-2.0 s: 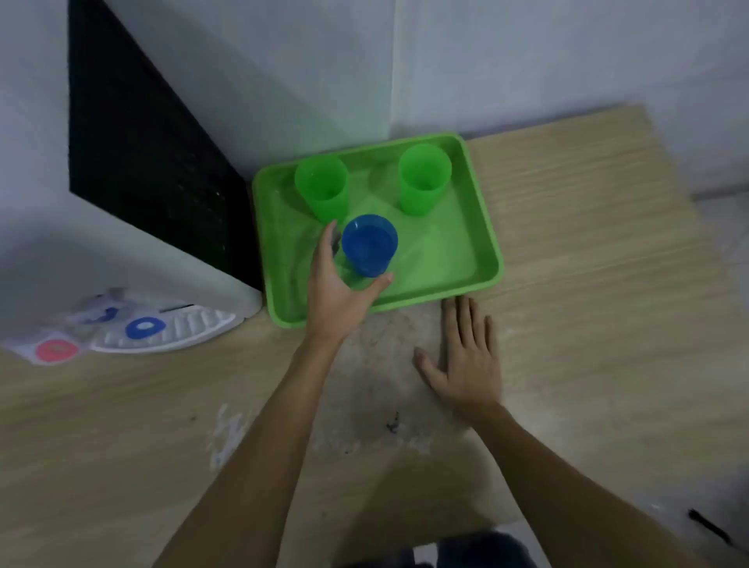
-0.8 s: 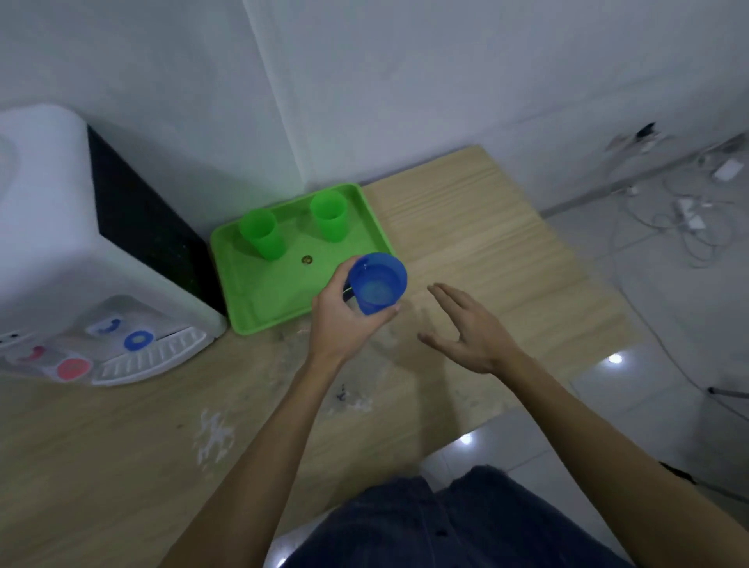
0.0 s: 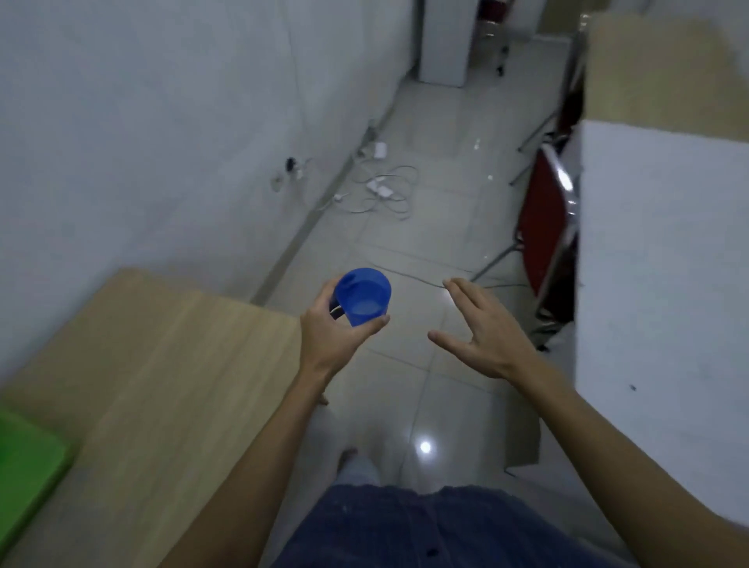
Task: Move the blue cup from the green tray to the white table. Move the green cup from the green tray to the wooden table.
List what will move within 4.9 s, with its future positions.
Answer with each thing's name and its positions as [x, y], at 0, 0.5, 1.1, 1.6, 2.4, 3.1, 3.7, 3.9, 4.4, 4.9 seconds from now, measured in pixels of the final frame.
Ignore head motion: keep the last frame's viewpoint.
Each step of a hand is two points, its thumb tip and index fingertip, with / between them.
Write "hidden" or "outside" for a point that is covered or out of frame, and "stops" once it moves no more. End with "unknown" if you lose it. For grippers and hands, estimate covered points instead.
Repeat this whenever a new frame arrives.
blue plastic cup: [363, 296] [572, 240] [631, 215] stops
left hand: [388, 318]/[357, 276] [589, 259]/[576, 218] [646, 225]/[638, 196] [651, 223]/[641, 198] [650, 238]/[632, 210] [530, 294]/[495, 254] [204, 441]/[171, 422] [100, 526]/[72, 518] outside outside
right hand: [431, 330]/[448, 281] [616, 291]/[654, 272] [626, 267]/[660, 268] [620, 272]/[658, 273] [657, 263]/[697, 259] [583, 293]/[606, 255] [242, 394]/[256, 333] [111, 463]/[135, 395] outside outside

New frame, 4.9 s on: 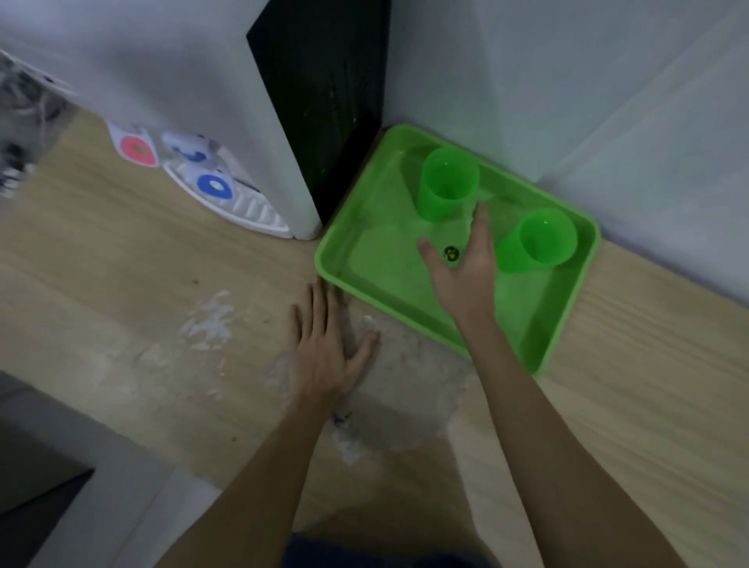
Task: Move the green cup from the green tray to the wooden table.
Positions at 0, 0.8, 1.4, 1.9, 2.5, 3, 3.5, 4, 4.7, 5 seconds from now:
green plastic cup: [446, 184] [457, 216] outside outside outside outside outside outside outside outside
left hand: [372, 331]/[326, 286] [374, 332]/[329, 283] [445, 535]/[446, 416] outside outside outside outside outside outside outside
right hand: [420, 240]/[480, 207] [423, 241]/[474, 211] outside outside outside outside outside outside outside outside

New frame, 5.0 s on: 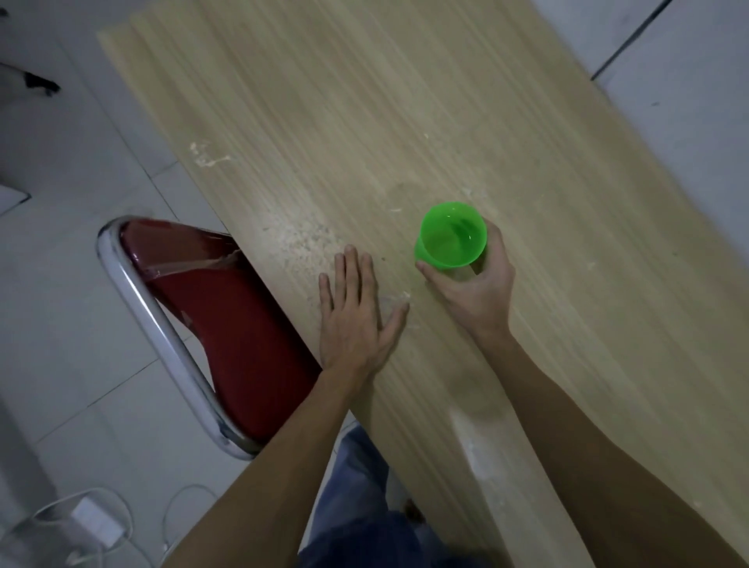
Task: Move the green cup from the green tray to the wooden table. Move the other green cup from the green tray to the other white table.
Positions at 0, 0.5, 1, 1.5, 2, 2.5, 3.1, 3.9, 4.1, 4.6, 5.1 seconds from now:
green plastic cup: [451, 237] [434, 240] stops
left hand: [401, 300]/[359, 255] [401, 300]/[360, 255] [401, 390]/[347, 324] outside outside unknown
right hand: [420, 261]/[466, 220] [417, 275]/[468, 226] [446, 381]/[490, 305] outside outside unknown

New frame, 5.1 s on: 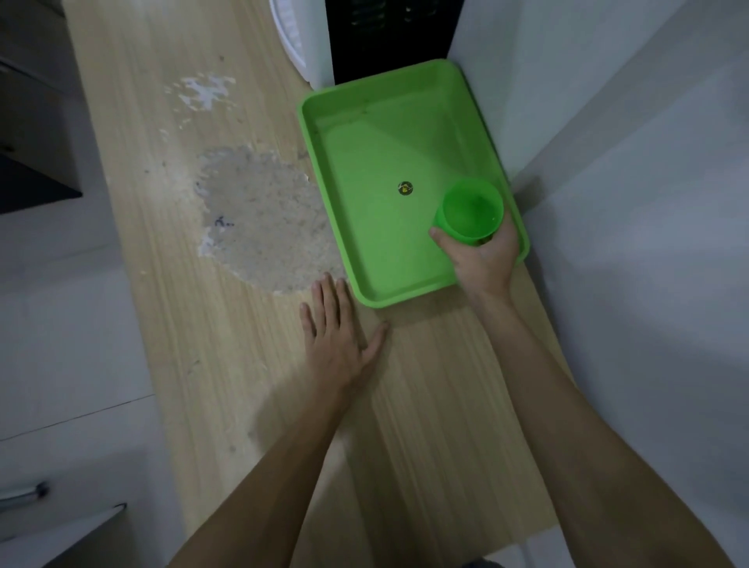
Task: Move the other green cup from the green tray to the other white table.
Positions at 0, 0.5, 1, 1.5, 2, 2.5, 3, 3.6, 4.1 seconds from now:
green plastic cup: [469, 213] [549, 349] outside outside hidden hidden hidden hidden hidden
left hand: [380, 321]/[333, 282] [399, 407]/[358, 336] outside outside outside unknown
right hand: [428, 230]/[474, 201] [490, 370]/[552, 323] outside outside unknown

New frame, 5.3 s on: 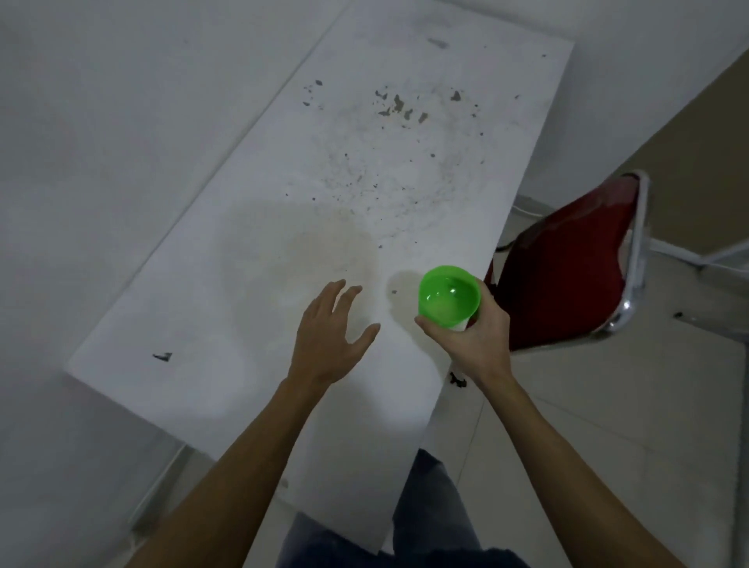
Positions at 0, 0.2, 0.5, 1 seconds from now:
green plastic cup: [448, 297] [442, 254] [431, 217] [417, 202]
left hand: [375, 324]/[356, 289] [386, 290]/[365, 264] [386, 283]/[360, 254] [384, 283]/[359, 255]
right hand: [418, 320]/[450, 280] [416, 271]/[444, 240] [408, 233]/[435, 207] [396, 217]/[422, 193]

